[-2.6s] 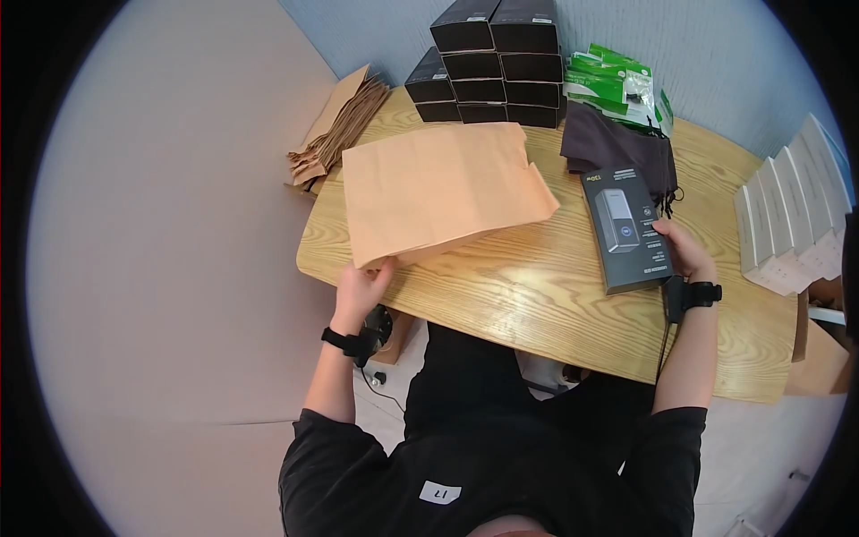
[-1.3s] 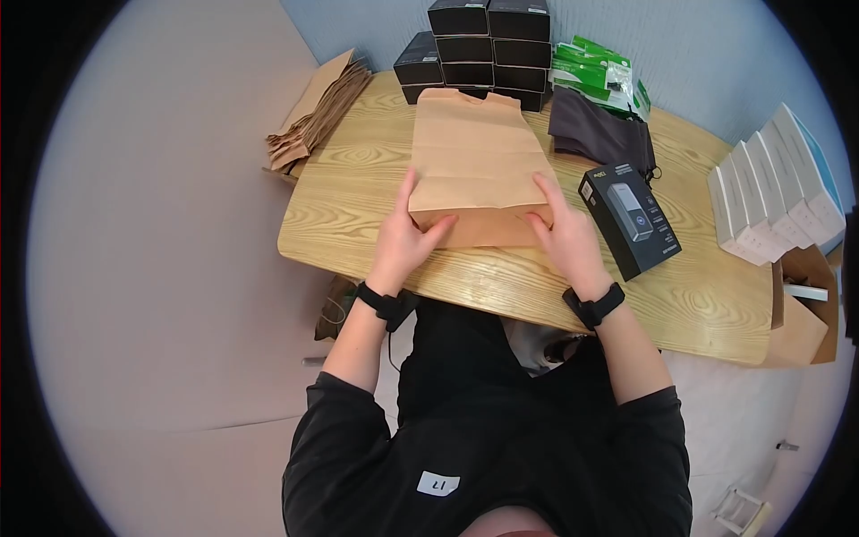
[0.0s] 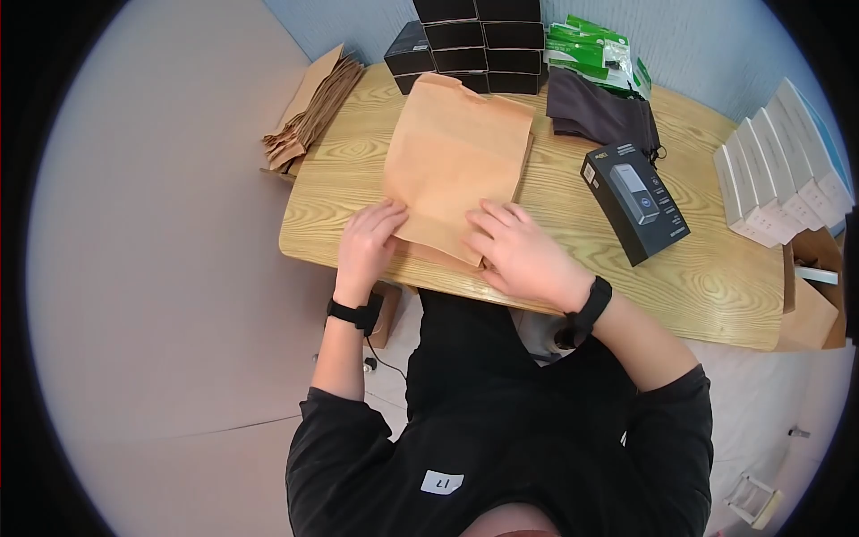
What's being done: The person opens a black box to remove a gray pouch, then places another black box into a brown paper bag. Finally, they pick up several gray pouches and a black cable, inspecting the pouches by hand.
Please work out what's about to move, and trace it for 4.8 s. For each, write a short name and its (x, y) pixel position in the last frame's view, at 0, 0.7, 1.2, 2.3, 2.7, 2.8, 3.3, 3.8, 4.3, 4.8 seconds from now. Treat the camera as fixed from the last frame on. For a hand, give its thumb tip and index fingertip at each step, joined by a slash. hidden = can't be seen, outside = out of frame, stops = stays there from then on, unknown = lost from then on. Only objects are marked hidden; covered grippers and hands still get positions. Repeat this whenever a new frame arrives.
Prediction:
brown paper bag: (456, 169) (453, 201) (472, 209) (496, 211) (479, 211) (483, 218) (487, 230) (491, 236) (502, 225) (470, 207)
left hand: (392, 231)/(404, 215) (386, 204)/(350, 163) (416, 232)/(408, 202) (418, 226)/(388, 201) (412, 215)/(404, 205) (415, 216)/(408, 205) (405, 207)/(403, 194) (392, 194)/(400, 186) (411, 215)/(421, 208) (386, 213)/(388, 199)
right hand: (489, 259)/(480, 241) (544, 187)/(547, 144) (542, 268)/(540, 228) (584, 242)/(590, 213) (571, 227)/(571, 203) (567, 220)/(576, 191) (555, 211)/(555, 190) (572, 196)/(564, 185) (580, 188)/(572, 178) (566, 182)/(558, 171)

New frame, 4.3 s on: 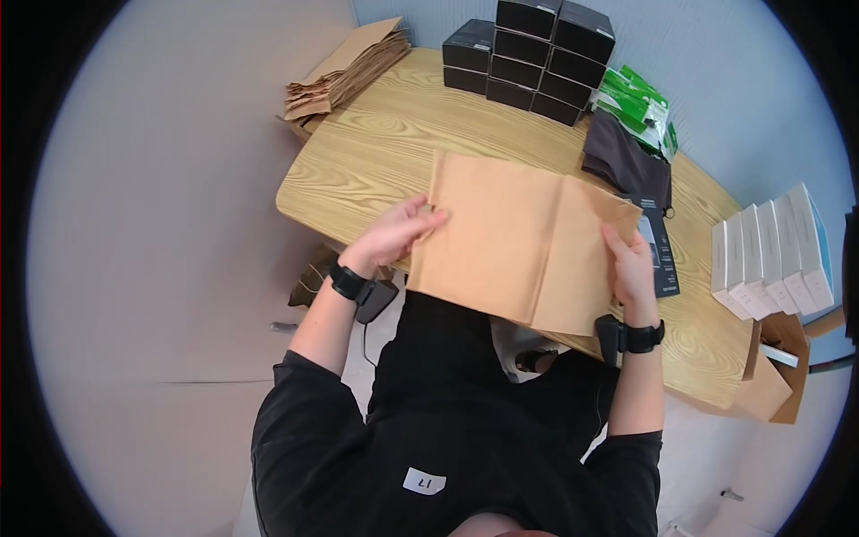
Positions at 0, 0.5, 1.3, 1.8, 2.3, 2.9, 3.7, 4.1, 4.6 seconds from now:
brown paper bag: (523, 242) (500, 216) (328, 48) (359, 47) stops
black printed box sleeve: (655, 250) (655, 250) (655, 250) (655, 250) (642, 244) (610, 247) (596, 249) (595, 242) (593, 235)
left hand: (440, 207)/(447, 202) (418, 197)/(419, 184) (297, 75)/(297, 75) (315, 55)/(315, 62) (593, 194)/(596, 196) (591, 218)/(593, 180) (585, 207)/(588, 180) (586, 212)/(584, 189) (572, 177)/(576, 181)
right hand: (605, 228)/(598, 216) (594, 218)/(587, 206) (565, 230)/(557, 235) (564, 231)/(555, 235) (652, 288)/(686, 263) (676, 271)/(633, 270) (588, 317)/(631, 241) (604, 302)/(629, 259) (618, 287)/(630, 258)

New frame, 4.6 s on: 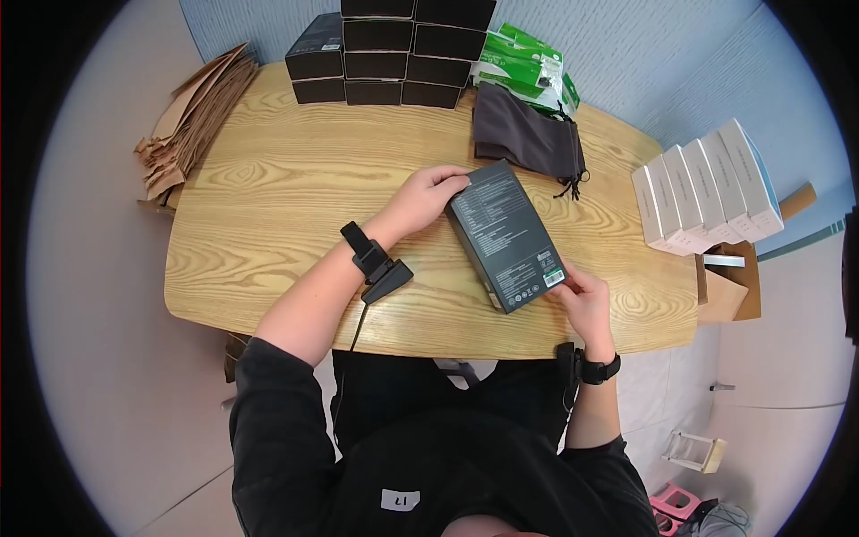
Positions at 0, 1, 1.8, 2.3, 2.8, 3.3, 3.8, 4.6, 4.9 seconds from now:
black printed box sleeve: (506, 236) (505, 251) (603, 276) (622, 264) stops
black box with robot drawing: hidden (448, 193) (481, 199) (500, 203) (482, 244) (496, 228) (499, 229) (478, 252) (480, 251)
left hand: (467, 179)/(472, 178) (459, 178)/(458, 187) (436, 158)/(437, 168) (436, 203)/(460, 152) (444, 192)/(448, 168) (447, 230)/(464, 170) (455, 225)/(470, 170) (463, 167)/(470, 190) (457, 161)/(463, 186)
right hand: (549, 285)/(554, 250) (577, 283)/(574, 276) (648, 290)/(643, 284) (625, 296)/(635, 273) (513, 305)/(559, 239) (513, 292)/(567, 244) (512, 300)/(571, 246) (500, 278)/(520, 222) (548, 267)/(545, 234)

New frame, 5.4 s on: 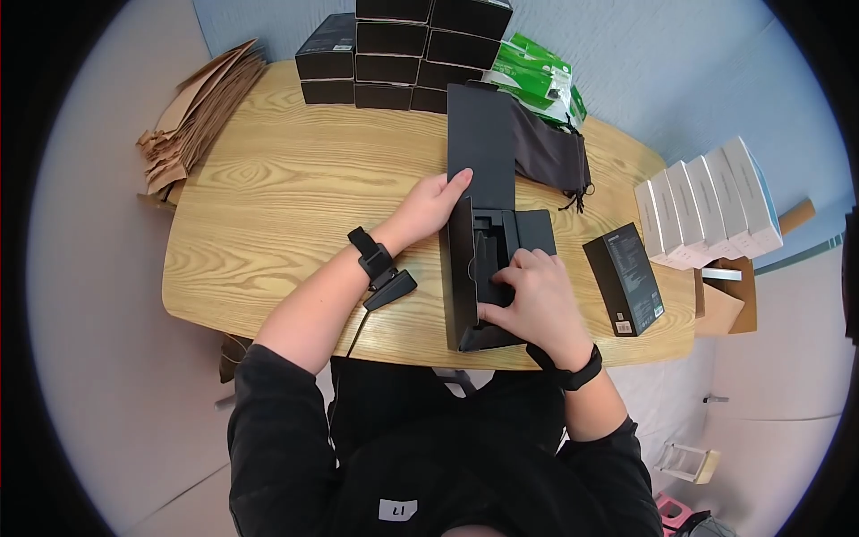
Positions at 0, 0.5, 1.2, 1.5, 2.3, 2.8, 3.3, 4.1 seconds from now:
black box with robot drawing: (486, 262) (465, 256) (427, 227) (428, 227) (428, 228) (452, 246) (440, 232) (442, 236)
gray drawstring pouch: (489, 266) (514, 252) (571, 87) (524, 138) stops
left hand: (468, 171)/(474, 197) (463, 168)/(465, 192) (410, 137)/(424, 157) (413, 138)/(427, 159) (430, 158)/(435, 163) (449, 206)/(464, 192) (440, 192)/(455, 184) (445, 193)/(453, 167)
right hand: (489, 299)/(504, 288) (556, 250)/(553, 251) (652, 83)/(630, 75) (587, 144)/(578, 158) (518, 193)/(529, 185) (465, 233)/(483, 179) (488, 273)/(484, 200) (461, 306)/(449, 246)

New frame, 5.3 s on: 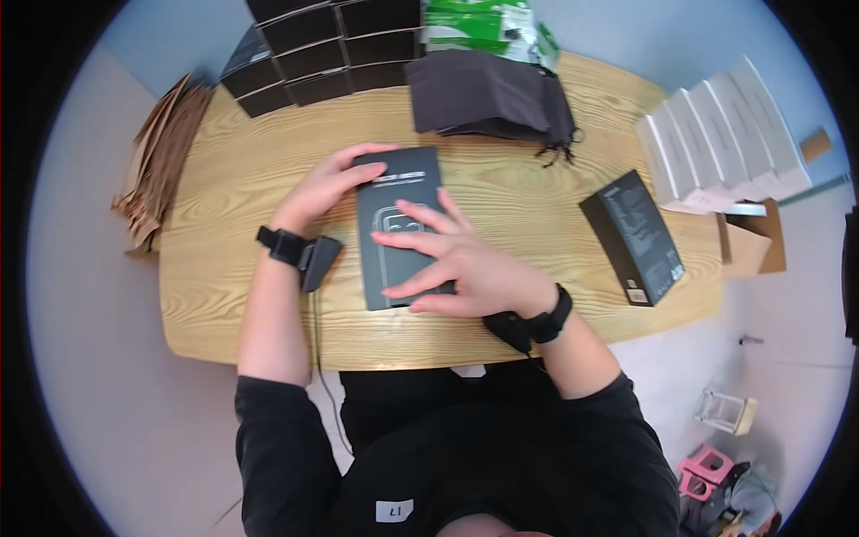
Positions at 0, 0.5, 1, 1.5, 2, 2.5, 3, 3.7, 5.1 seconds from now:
black printed box sleeve: (632, 238) (632, 238) (632, 238) (632, 238) (632, 238) (582, 301) (559, 318) (513, 213) (510, 191)
black box with robot drawing: (404, 228) (420, 227) (430, 254) (518, 249) (495, 228) (498, 253) (551, 246) (664, 252) (642, 234)
left hand: (385, 170)/(397, 153) (383, 186)/(399, 150) (394, 212)/(418, 159) (465, 255)/(467, 188) (430, 187)/(452, 195) (427, 190)/(455, 221) (457, 219)/(469, 162) (448, 188)/(450, 206) (431, 183)/(435, 202)
right hand: (420, 310)/(394, 300) (464, 292)/(429, 211) (451, 342)/(463, 251) (608, 261)/(568, 242) (617, 285)/(648, 240) (564, 317)/(587, 244) (651, 293)/(643, 235) (707, 299)/(684, 284) (688, 281)/(682, 252)

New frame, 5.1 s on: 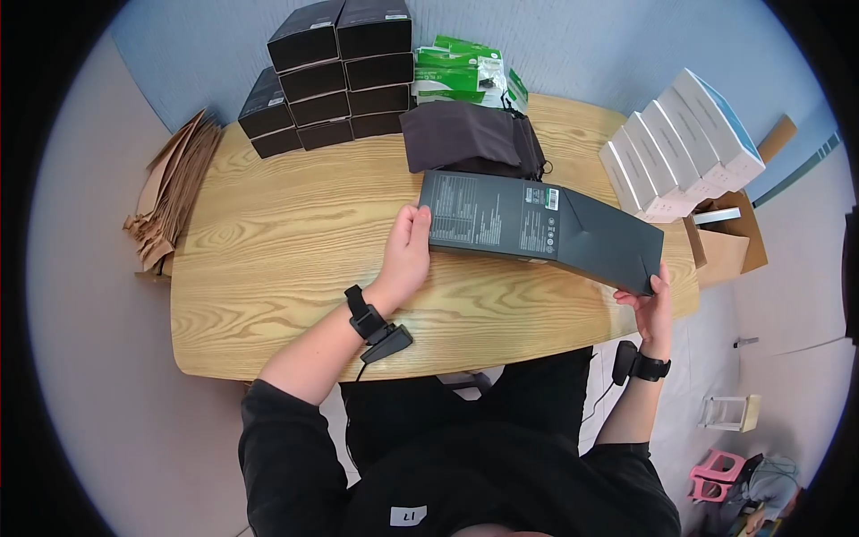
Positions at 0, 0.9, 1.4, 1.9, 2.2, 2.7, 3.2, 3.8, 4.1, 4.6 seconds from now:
black printed box sleeve: (490, 215) (512, 239) (524, 232) (439, 253) (339, 227) (142, 118) (248, 72) (257, 78) stops
left hand: (427, 210)/(430, 227) (465, 245)/(447, 194) (465, 241)/(456, 210) (348, 241)/(362, 214) (304, 263)/(327, 252) (115, 132)/(127, 139) (218, 77)/(225, 85) (172, 91)/(178, 95) unknown
right hand: (654, 274)/(647, 252) (579, 264)/(579, 230) (578, 261)/(576, 235) (496, 296)/(494, 250) (453, 312)/(443, 254) (485, 233)/(471, 230) (486, 231)/(472, 230) (487, 230)/(473, 232) (485, 240)/(472, 240) (492, 231)/(479, 232)

